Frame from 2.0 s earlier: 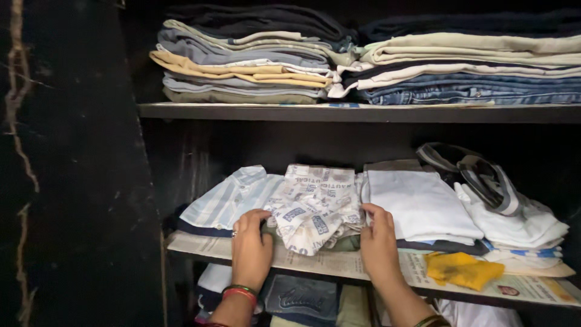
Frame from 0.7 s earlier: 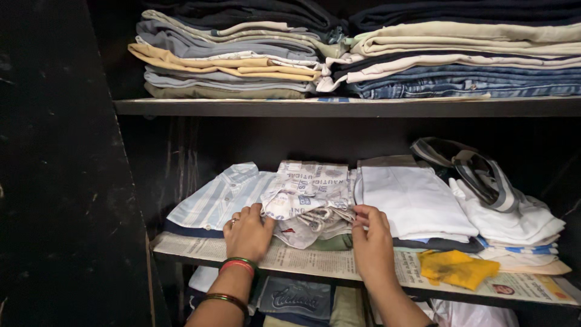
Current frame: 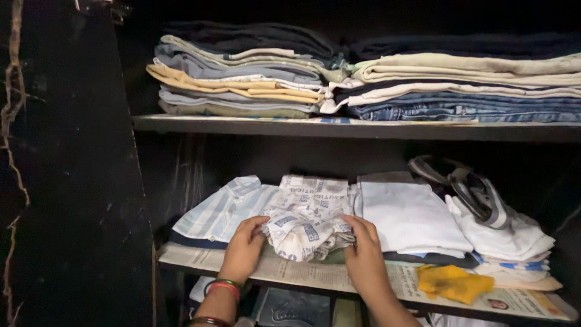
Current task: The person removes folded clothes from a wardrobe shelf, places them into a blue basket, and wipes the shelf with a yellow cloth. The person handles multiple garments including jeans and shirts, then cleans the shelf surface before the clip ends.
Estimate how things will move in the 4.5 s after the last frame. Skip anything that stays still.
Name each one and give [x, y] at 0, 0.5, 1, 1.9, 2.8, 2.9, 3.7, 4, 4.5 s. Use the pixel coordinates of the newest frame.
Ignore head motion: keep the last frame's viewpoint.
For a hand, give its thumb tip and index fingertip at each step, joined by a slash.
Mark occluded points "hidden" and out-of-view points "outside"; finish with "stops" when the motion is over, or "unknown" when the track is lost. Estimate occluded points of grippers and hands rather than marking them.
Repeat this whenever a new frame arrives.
folded printed white shirt and green pants bundle: [309, 216] [304, 217] [303, 215] [296, 218] [289, 205] [290, 216] [314, 272] [313, 277] outside
left hand: [261, 237]/[267, 220] [261, 234]/[267, 218] [261, 229]/[263, 230] [269, 232]/[274, 246] [278, 244]/[279, 232] [277, 247]/[275, 241] [265, 273]/[278, 244] [263, 262]/[269, 231] [215, 288]/[221, 281]
right hand: [352, 247]/[345, 216] [323, 262]/[311, 221] [325, 229]/[330, 207] [324, 251]/[300, 220] [328, 220]/[317, 183] [327, 242]/[318, 202] [393, 307]/[363, 234] [363, 250]/[353, 222] [343, 304]/[326, 280]

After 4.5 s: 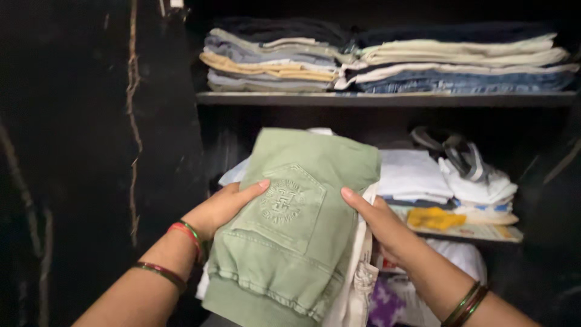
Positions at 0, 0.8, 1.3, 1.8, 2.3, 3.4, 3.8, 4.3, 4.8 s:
folded printed white shirt and green pants bundle: [292, 223] outside outside [262, 289] stops
folded blue striped shirt and navy jeans bundle: [234, 174] [234, 174] [234, 174] [234, 174] [234, 174] [265, 157] [274, 148] [299, 169] [291, 188]
left hand: [266, 183]/[265, 190] [229, 323]/[221, 309] [247, 307]/[241, 281] [254, 254]/[246, 228] [260, 213]/[254, 197] [271, 182]/[276, 171] [270, 153]/[277, 144] [320, 190]/[331, 179] [275, 232]/[271, 188]
right hand: [346, 192]/[337, 190] outside/[312, 318] [308, 319]/[324, 297] [314, 255]/[322, 234] [323, 206]/[327, 195] [314, 199]/[326, 188] [317, 196]/[334, 179] [343, 201]/[341, 151] [332, 201]/[317, 182]

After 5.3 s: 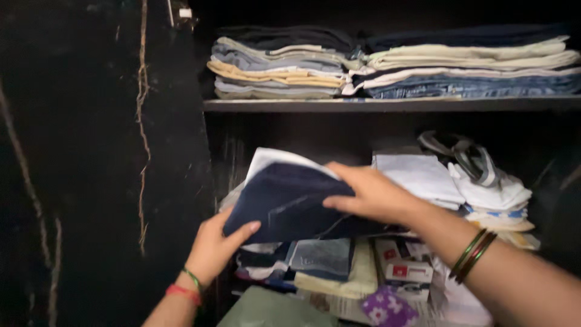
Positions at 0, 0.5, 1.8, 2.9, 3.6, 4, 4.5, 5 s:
folded blue striped shirt and navy jeans bundle: [295, 200] outside hidden hidden hidden hidden hidden hidden
yellow cloth: [449, 224] [449, 224] [379, 223] hidden [317, 184] [323, 175] [268, 175] [276, 173]
left hand: [255, 226]/[250, 213] [215, 290]/[222, 288] [350, 225]/[342, 216] [269, 198]/[271, 192] [343, 198]/[326, 189] [333, 187]/[332, 181] [298, 182]/[283, 176] [342, 195]/[344, 195]
right hand: [328, 205]/[323, 178] [306, 280]/[307, 264] [367, 244]/[377, 222] [324, 184]/[323, 184] [351, 168]/[345, 177] [352, 165]/[354, 166] [353, 161]/[353, 165] [334, 173]/[335, 168]

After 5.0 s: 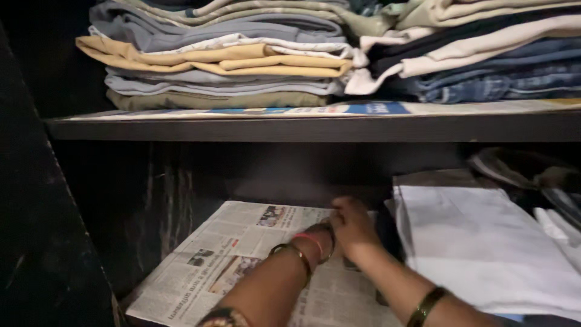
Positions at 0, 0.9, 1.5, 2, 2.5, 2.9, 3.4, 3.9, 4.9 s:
yellow cloth: [241, 218] [265, 205] [225, 209] [208, 226] [140, 292] [254, 289] [317, 309] outside outside
left hand: [351, 254]/[354, 248] [283, 214]/[278, 213] [261, 214]/[239, 215] [254, 241]/[228, 221] [206, 305]/[172, 292] outside/[272, 299] outside/[334, 318] outside outside
right hand: [336, 214]/[338, 203] [313, 225]/[319, 216] [306, 228]/[313, 221] [289, 241]/[300, 225] [289, 242]/[298, 226] [290, 220]/[298, 211] [347, 265]/[342, 250] outside outside

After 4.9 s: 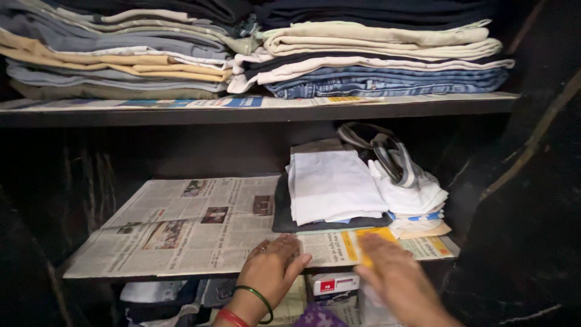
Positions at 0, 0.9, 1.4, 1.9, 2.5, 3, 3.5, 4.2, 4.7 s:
yellow cloth: [375, 241] [423, 247] [400, 245] hidden hidden [429, 253] [405, 226] [304, 242] [339, 247]
left hand: [305, 258]/[294, 246] [402, 243]/[402, 228] [397, 218]/[400, 204] [404, 229]/[401, 214] [403, 225]/[398, 223] [398, 223]/[397, 223] [342, 214]/[351, 222] [267, 230]/[267, 225] [270, 244]/[268, 240]
right hand: [359, 271]/[363, 236] [417, 271]/[408, 252] [396, 245]/[399, 244] [392, 247]/[398, 236] [426, 244]/[422, 239] [426, 249]/[417, 246] [412, 226]/[408, 215] [316, 248]/[307, 231] [353, 255]/[339, 239]

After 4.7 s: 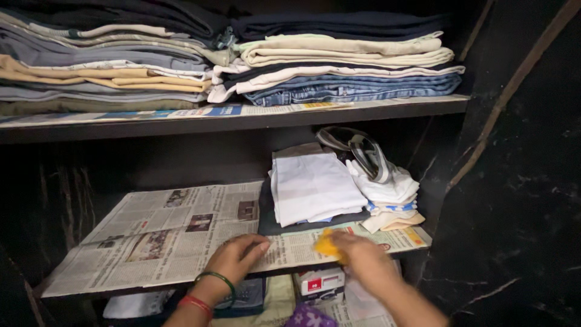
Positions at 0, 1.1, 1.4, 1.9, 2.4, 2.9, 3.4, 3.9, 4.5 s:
yellow cloth: [331, 244] [248, 257] [180, 252] [221, 235] [97, 253] [99, 256] [100, 240] [105, 244] [194, 220]
left hand: [265, 246]/[263, 242] [265, 268]/[246, 240] [195, 255]/[173, 241] [268, 244]/[258, 218] [136, 248]/[111, 237] [140, 255]/[116, 238] [136, 242]/[116, 227] [138, 247]/[117, 231] [224, 233]/[215, 210]
right hand: [345, 252]/[330, 237] [232, 200]/[231, 198] [230, 234]/[234, 226] [248, 206]/[250, 201] [243, 214]/[244, 211] [224, 229]/[222, 225] [168, 232]/[166, 219] [195, 230]/[195, 223] [231, 178]/[232, 165]

